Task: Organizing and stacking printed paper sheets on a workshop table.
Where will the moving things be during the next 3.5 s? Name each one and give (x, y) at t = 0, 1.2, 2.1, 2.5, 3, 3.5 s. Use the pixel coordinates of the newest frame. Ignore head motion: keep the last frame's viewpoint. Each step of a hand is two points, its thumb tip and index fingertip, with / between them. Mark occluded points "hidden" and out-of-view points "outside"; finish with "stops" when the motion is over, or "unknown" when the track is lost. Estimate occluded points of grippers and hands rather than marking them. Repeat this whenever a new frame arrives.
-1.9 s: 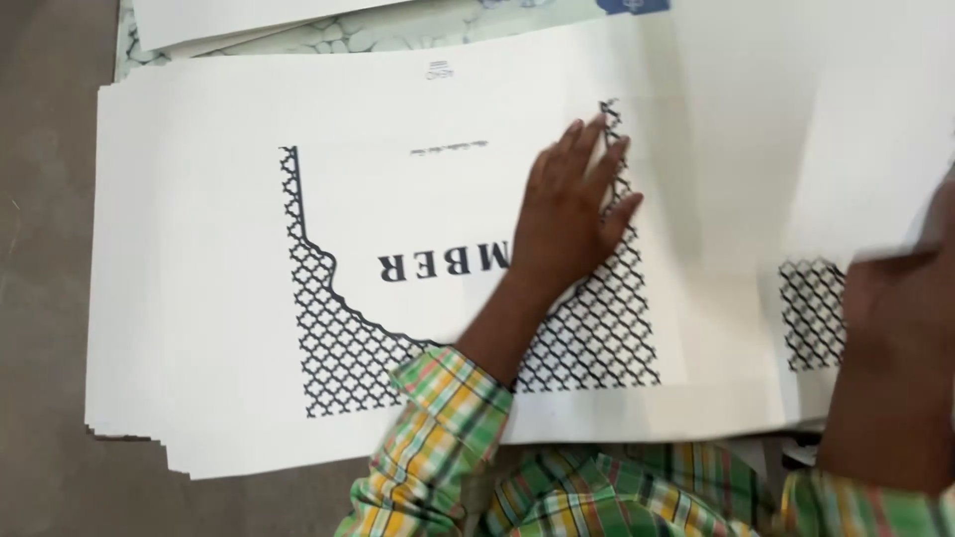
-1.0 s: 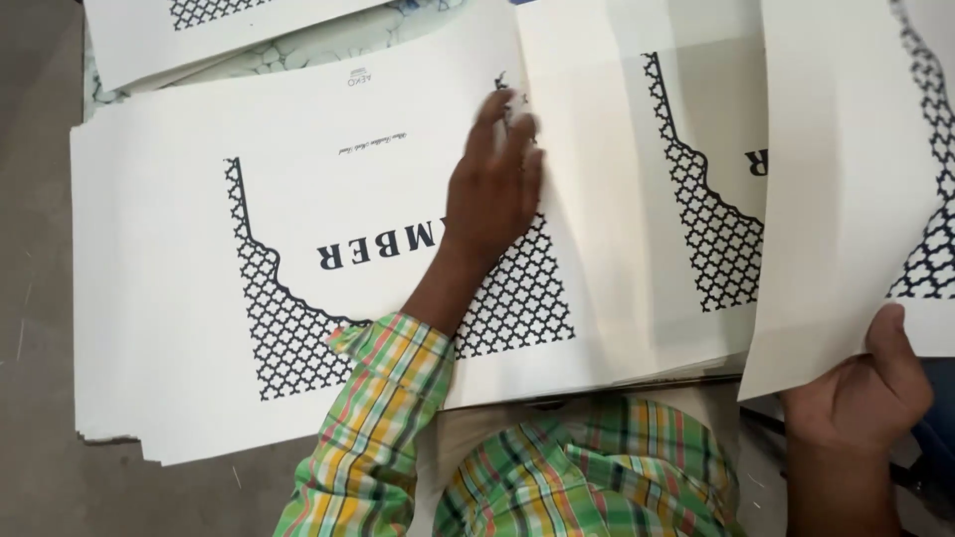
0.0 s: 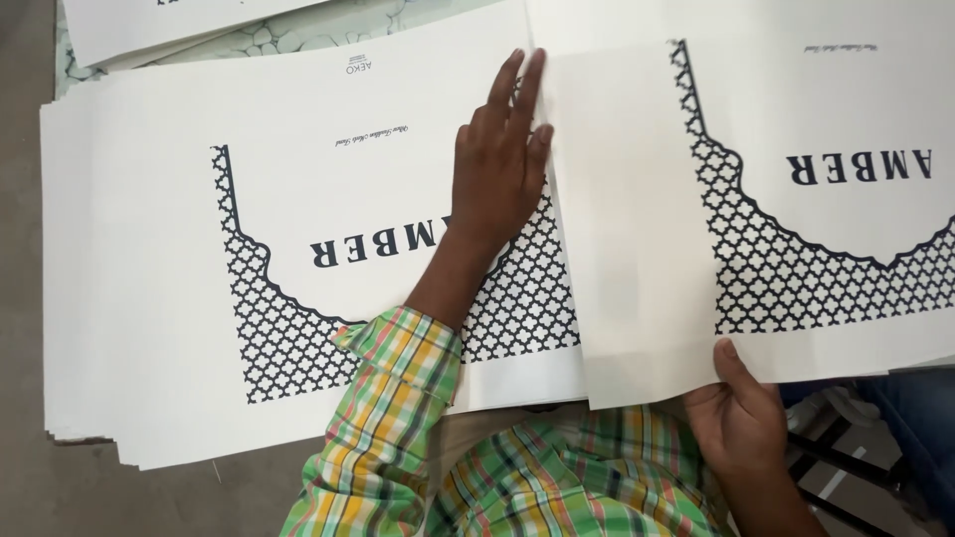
left hand: (543, 127)/(534, 61) (569, 150)/(551, 95) (579, 151)/(557, 94) (578, 153)/(555, 102) stops
right hand: (726, 345)/(726, 308) (759, 354)/(750, 363) (609, 402)/(619, 375) (601, 399)/(604, 361) (615, 405)/(617, 365) (615, 401)/(607, 372)

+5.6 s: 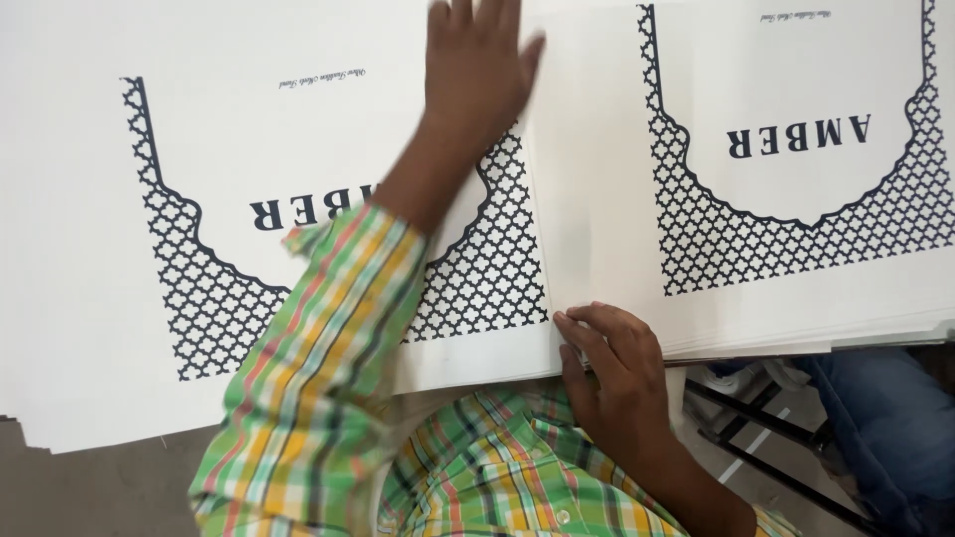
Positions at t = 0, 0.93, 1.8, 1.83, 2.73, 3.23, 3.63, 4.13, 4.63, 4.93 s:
white AMBER printed sheet: hidden hidden outside outside outside outside outside outside (253, 175) (292, 174)
left hand: (542, 40)/outside (537, 381)/(543, 329) (545, 390)/(517, 319) (544, 389)/(518, 321) outside outside outside (180, 125)/(177, 97) (353, 382)/(365, 348) (360, 383)/(360, 351)

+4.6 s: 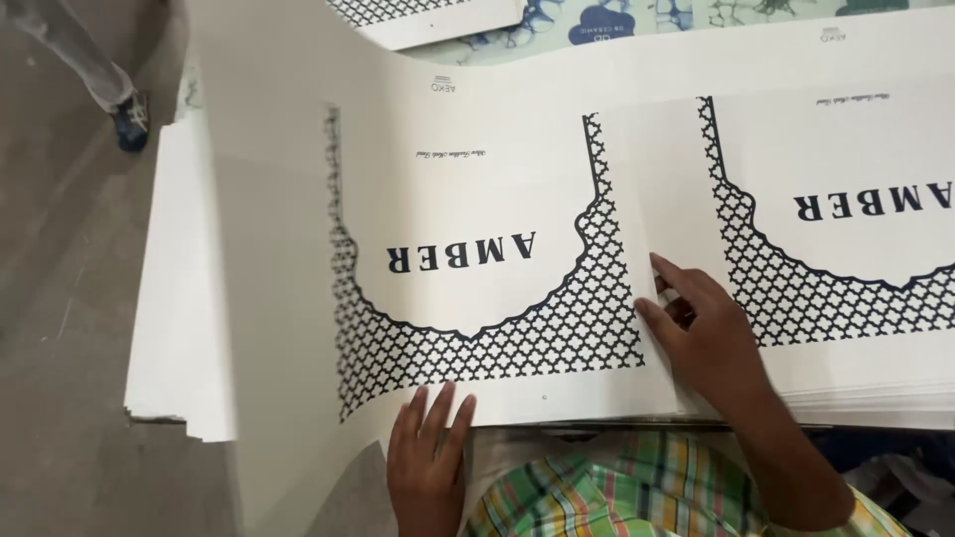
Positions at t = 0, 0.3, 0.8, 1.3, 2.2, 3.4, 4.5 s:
white AMBER printed sheet: (410, 246) (435, 247) (458, 248) (429, 251) (391, 259) stops
left hand: (454, 432)/(468, 398) (458, 437)/(461, 404) (454, 442)/(450, 405) (457, 434)/(444, 396) (528, 291)/(526, 252) (593, 183)/(601, 174) (591, 186)/(599, 175)
right hand: (638, 307)/(653, 259) (632, 315)/(655, 265) (577, 312)/(610, 244) (575, 313)/(608, 247) (579, 306)/(604, 241) (579, 304)/(592, 239) (577, 304)/(588, 243)

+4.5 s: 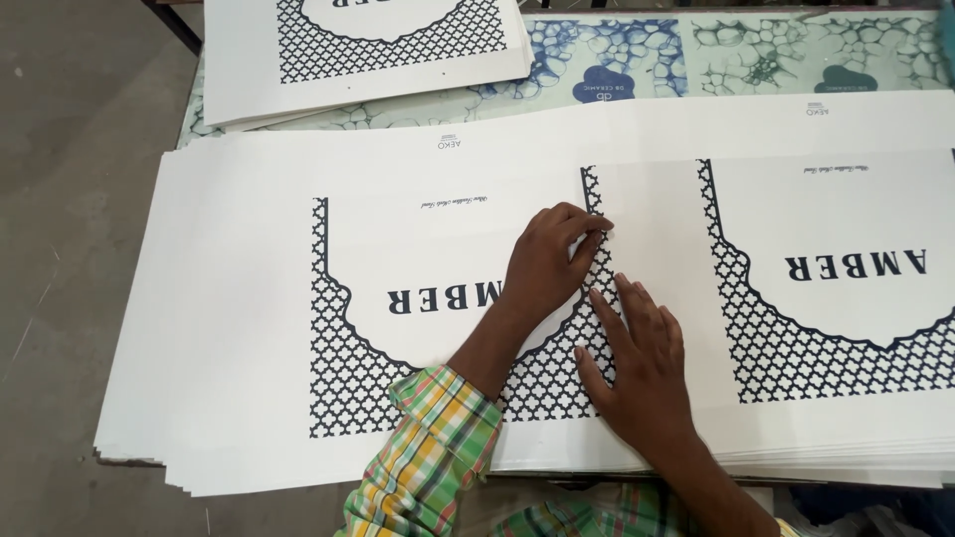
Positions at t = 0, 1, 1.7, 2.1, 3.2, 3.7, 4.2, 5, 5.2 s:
left hand: (598, 238)/(606, 227) (597, 239)/(604, 230) (595, 240)/(601, 231) (595, 244)/(602, 233) (565, 211)/(570, 203) (578, 214)/(581, 208) (602, 242)/(601, 210) (581, 245)/(592, 211) (578, 226)/(582, 194)

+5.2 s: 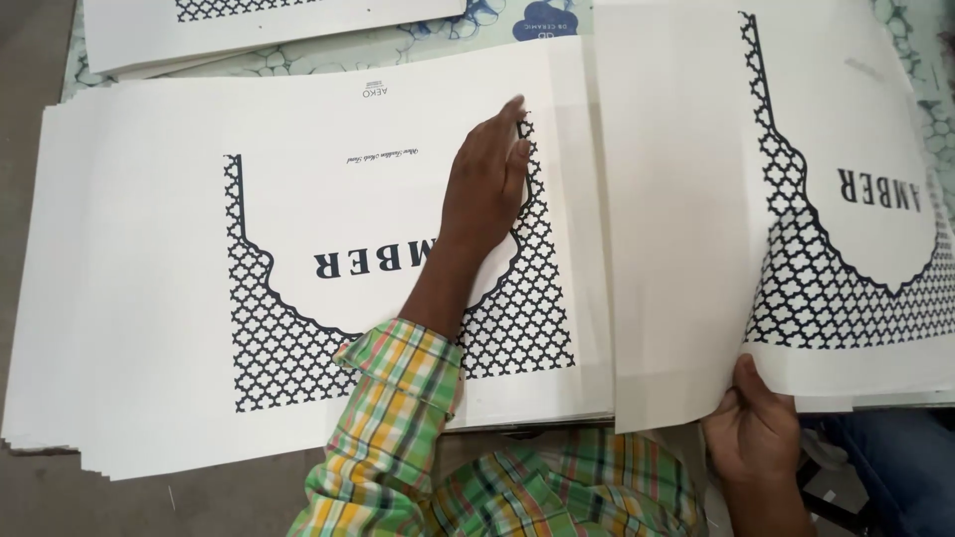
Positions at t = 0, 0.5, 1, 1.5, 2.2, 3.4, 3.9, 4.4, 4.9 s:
white AMBER printed sheet: (806, 201) (775, 201) (767, 202) (766, 202) (767, 210) stops
left hand: (519, 148)/(523, 111) (565, 165)/(566, 107) (565, 170)/(563, 118) (563, 179)/(556, 123) stops
right hand: (746, 361)/(743, 323) (736, 357)/(732, 322) (734, 359)/(730, 324) (763, 367)/(755, 347) (777, 418)/(759, 436) (606, 417)/(604, 386) (607, 414)/(604, 387) (599, 419)/(600, 378) (590, 417)/(594, 371)

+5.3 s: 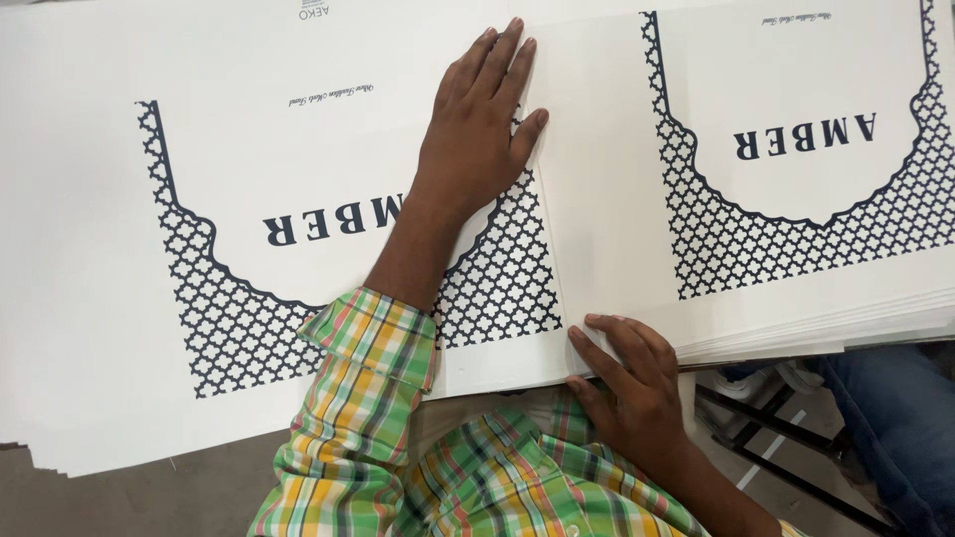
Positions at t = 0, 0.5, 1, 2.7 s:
left hand: (539, 115)/(527, 43) (536, 115)/(524, 43) (543, 54)/outside outside
right hand: (571, 375)/(576, 330) (569, 378)/(575, 332) (569, 379)/(575, 331) (551, 363)/(553, 308)

